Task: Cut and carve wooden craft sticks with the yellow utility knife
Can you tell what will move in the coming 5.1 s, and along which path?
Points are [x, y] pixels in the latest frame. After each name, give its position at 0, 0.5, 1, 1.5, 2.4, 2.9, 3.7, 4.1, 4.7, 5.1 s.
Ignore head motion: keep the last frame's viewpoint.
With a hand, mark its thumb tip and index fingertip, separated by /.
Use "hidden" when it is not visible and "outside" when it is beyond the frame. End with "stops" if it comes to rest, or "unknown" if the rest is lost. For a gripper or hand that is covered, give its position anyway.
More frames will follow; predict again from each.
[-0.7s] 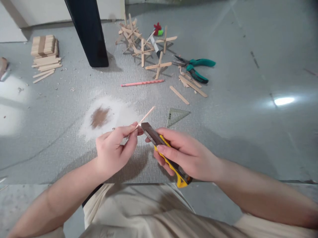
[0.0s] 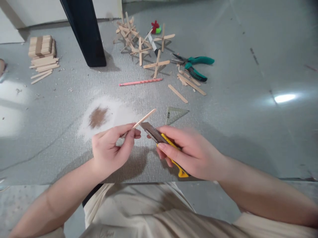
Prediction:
yellow utility knife: [165, 145] [165, 142] [163, 141] [165, 145] [172, 132] [171, 133] [177, 131] [181, 131] [179, 123] [169, 130]
slotted wooden craft stick: [140, 122] [143, 128] [143, 131] [142, 132] [153, 140] [153, 141] [150, 140] [151, 141] [152, 137] [140, 129]
left hand: [132, 132]/[137, 129] [130, 134]/[137, 135] [129, 135]/[136, 137] [130, 134]/[135, 137] [140, 138]/[147, 143] [144, 141]/[147, 143] [118, 126]/[122, 127] [122, 125]/[126, 125] [145, 148]/[145, 145] [133, 129]/[136, 122]
right hand: [157, 146]/[160, 152] [160, 148]/[159, 152] [160, 147]/[145, 141] [165, 150]/[154, 150] [159, 139]/[162, 136] [158, 141]/[161, 139] [162, 139]/[164, 136] [164, 142]/[168, 139] [164, 133]/[168, 123] [159, 136]/[158, 123]

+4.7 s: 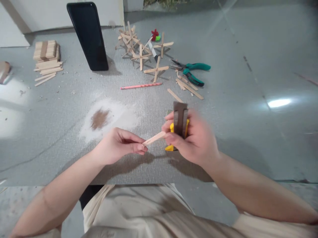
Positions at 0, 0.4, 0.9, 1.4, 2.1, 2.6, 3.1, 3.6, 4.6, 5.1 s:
yellow utility knife: [179, 126] [169, 132] [171, 129] [170, 143] [165, 141] [165, 142] [164, 143] [162, 146] [160, 145] [158, 144]
slotted wooden craft stick: [153, 139] [141, 130] [147, 140] [151, 137] [154, 139] [156, 138] [156, 140] [153, 142] [153, 141] [148, 141]
left hand: [146, 149]/[146, 146] [134, 131]/[137, 124] [145, 136]/[149, 140] [146, 143]/[145, 143] [146, 147]/[149, 146] [145, 147]/[153, 145] [142, 144]/[152, 144] [143, 147]/[151, 144] [139, 151]/[146, 148] [137, 147]/[140, 152]
right hand: [164, 135]/[168, 126] [160, 137]/[158, 125] [155, 133]/[159, 134] [169, 144]/[166, 146] [161, 141]/[158, 144] [161, 140]/[155, 144] [161, 144]/[156, 147] [161, 146]/[153, 148] [161, 145]/[158, 149] [159, 144]/[156, 148]

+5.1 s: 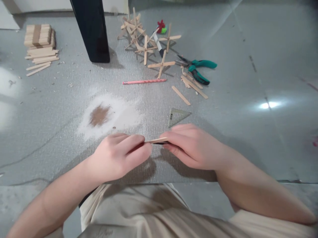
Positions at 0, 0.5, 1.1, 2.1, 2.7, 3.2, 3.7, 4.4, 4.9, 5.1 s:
yellow utility knife: [162, 143] [165, 139] [166, 142] [162, 142] [162, 141] [179, 138] [175, 144] [188, 144] [186, 147] [183, 149]
slotted wooden craft stick: [153, 141] [154, 136] [147, 134] [149, 131] [151, 131] [151, 129] [159, 143] [161, 140] [161, 141] [160, 143]
left hand: [141, 147]/[144, 152] [140, 141]/[143, 139] [141, 142]/[140, 144] [139, 141]/[145, 142] [138, 137]/[146, 142] [146, 141]/[152, 140] [151, 147]/[157, 155] [152, 144]/[153, 144] [147, 145]/[152, 144] [146, 145]/[151, 143]
right hand: [164, 144]/[160, 147] [168, 141]/[163, 145] [164, 145]/[160, 147] [160, 145]/[167, 155] [160, 144]/[165, 152] [170, 138]/[161, 125] [159, 142]/[162, 146] [167, 139]/[163, 149] [165, 143]/[165, 152] [162, 146]/[163, 151]

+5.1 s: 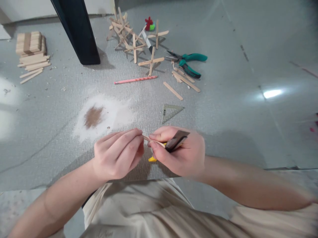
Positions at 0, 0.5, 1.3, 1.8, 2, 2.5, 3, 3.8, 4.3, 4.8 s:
yellow utility knife: [170, 144] [168, 145] [167, 137] [166, 144] [166, 140] [161, 154] [169, 145] [153, 138] [152, 137] [172, 133]
slotted wooden craft stick: [150, 139] [148, 140] [146, 138] [148, 155] [147, 147] [140, 141] [145, 144] [144, 143] [142, 143] [147, 134]
left hand: [138, 143]/[142, 140] [138, 143]/[141, 141] [138, 141]/[142, 145] [143, 148]/[153, 153] [142, 145]/[140, 149] [140, 142]/[137, 143] [137, 141]/[137, 145] [100, 112]/[95, 113] [114, 125]/[112, 128] [113, 123]/[107, 131]
right hand: [151, 143]/[153, 147] [148, 143]/[156, 152] [148, 139]/[156, 148] [143, 138]/[152, 143] [144, 135]/[140, 127] [138, 144]/[135, 145] [152, 135]/[142, 121] [155, 143]/[150, 141] [154, 142]/[152, 142] [156, 138]/[156, 130]

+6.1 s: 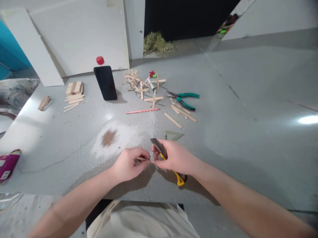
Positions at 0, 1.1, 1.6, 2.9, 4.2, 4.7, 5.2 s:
yellow utility knife: [168, 160] [158, 140] [152, 136] [152, 130] stops
slotted wooden craft stick: [143, 159] [116, 130] [116, 130] [118, 130] [118, 142] stops
plain wooden craft stick: hidden hidden hidden [119, 135] [118, 142] [116, 144] [114, 143]
left hand: [147, 162]/[149, 161] [110, 128]/[107, 122] unknown
right hand: [155, 163]/[154, 155] [156, 136]/[152, 126] [148, 133]/[144, 128] [129, 139]/[128, 143] [124, 143]/[124, 148] [125, 146]/[125, 148] [126, 143]/[128, 148]

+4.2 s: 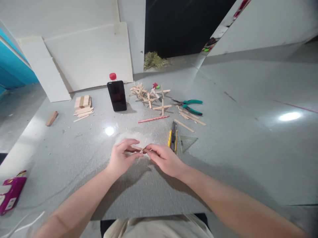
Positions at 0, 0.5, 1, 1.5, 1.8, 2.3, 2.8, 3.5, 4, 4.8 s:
yellow utility knife: [173, 138] [173, 138] [173, 138] [173, 138] [173, 138] [173, 138] [167, 135] [167, 128] stops
slotted wooden craft stick: [141, 151] [143, 153] [141, 152] [141, 152] [128, 140] [122, 136] stops
plain wooden craft stick: [144, 150] [141, 153] [138, 152] [140, 151] [153, 140] [146, 145] [150, 145] [150, 145] [150, 145] hidden
pink pencil: [154, 119] [154, 119] [154, 119] [154, 119] [154, 119] [154, 119] [154, 119] [154, 119] [156, 119] [219, 114]
left hand: [143, 154]/[139, 145] [145, 156]/[144, 150] [144, 154]/[141, 149] [144, 155]/[142, 150] [129, 142]/[129, 140] [121, 138]/[122, 136] [151, 166]/[151, 149] [139, 153]/[143, 147] [147, 122]/[145, 117] [182, 140]/[179, 138]
right hand: [146, 152]/[145, 158] [146, 154]/[146, 157] [147, 151]/[149, 157] [147, 151]/[150, 158] [160, 141]/[162, 148] [157, 143]/[155, 145] [170, 140]/[168, 132] [187, 127]/[185, 127] [180, 129]/[180, 132] [201, 118]/[203, 119]

